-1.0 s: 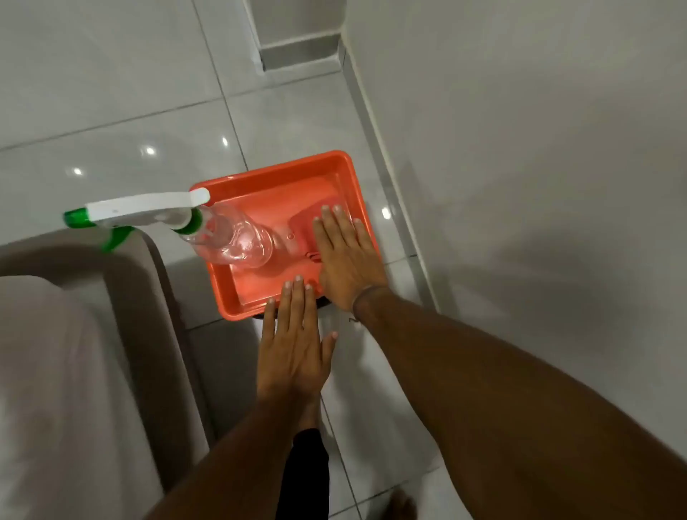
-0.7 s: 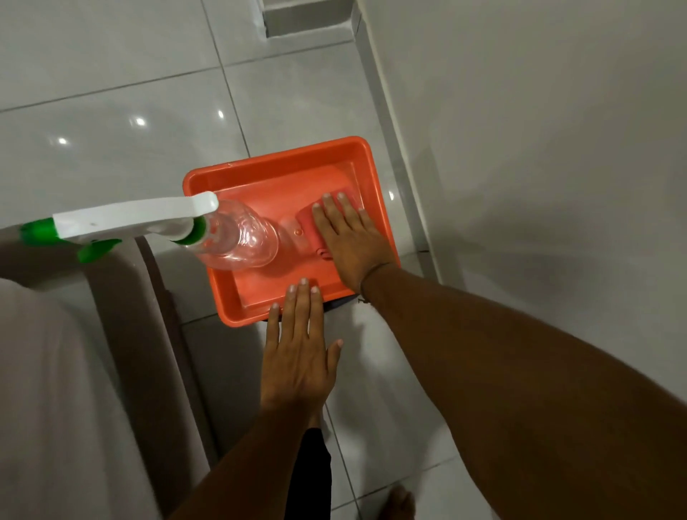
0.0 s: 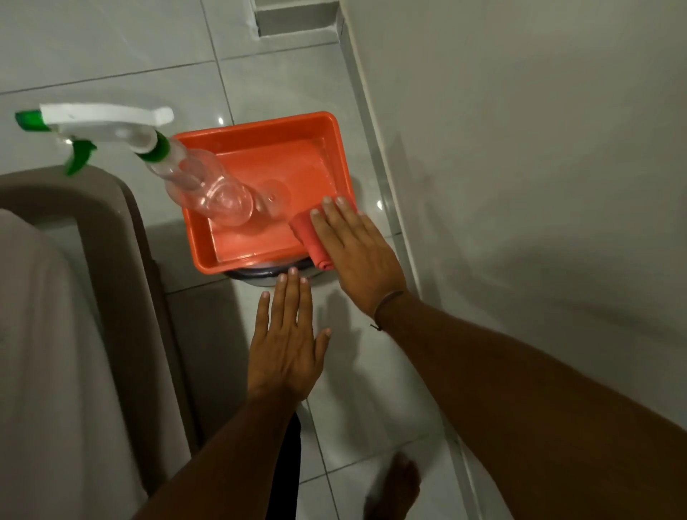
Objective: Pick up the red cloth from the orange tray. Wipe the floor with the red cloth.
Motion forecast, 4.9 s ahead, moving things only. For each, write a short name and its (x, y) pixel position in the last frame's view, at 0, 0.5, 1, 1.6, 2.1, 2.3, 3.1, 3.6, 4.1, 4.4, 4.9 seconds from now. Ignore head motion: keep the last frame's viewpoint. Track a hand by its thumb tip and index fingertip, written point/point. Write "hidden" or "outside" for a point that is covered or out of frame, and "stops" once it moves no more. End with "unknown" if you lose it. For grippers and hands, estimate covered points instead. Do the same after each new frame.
red folded cloth: (321, 234) (393, 388) (396, 330) (397, 326) (400, 330) (405, 347) (401, 332) (426, 419) (420, 400) (406, 349) (419, 399)
left hand: (324, 323)/(296, 280) (367, 423)/(341, 387) (367, 376)/(349, 350) stops
right hand: (336, 250)/(323, 208) (405, 403)/(387, 369) (393, 345)/(394, 317) (382, 328)/(392, 308) (388, 335)/(397, 315) (395, 354)/(403, 334) (388, 334)/(398, 314) (414, 421)/(422, 401) (405, 391)/(414, 373) (396, 353)/(404, 334) (404, 392)/(414, 372)

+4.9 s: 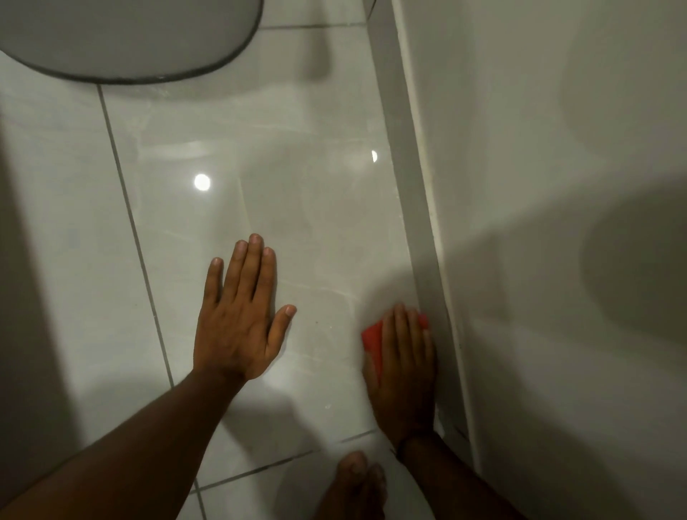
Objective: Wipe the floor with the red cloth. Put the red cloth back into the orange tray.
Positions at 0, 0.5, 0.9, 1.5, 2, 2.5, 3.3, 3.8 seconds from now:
red folded cloth: (396, 350) (385, 282) (370, 203) (390, 312) (382, 266) (371, 202) (409, 247) hidden
left hand: (286, 302)/(259, 247) (285, 300)/(257, 248) (278, 294)/(248, 245) (277, 291)/(247, 241) (277, 291)/(246, 242) (277, 292)/(247, 242) (249, 297)/(162, 176) unknown
right hand: (370, 338)/(391, 302) (363, 291)/(385, 254) (345, 203)/(366, 167) (366, 317)/(387, 278) (364, 286)/(385, 249) (348, 201)/(366, 169) (395, 270)/(416, 188) unknown

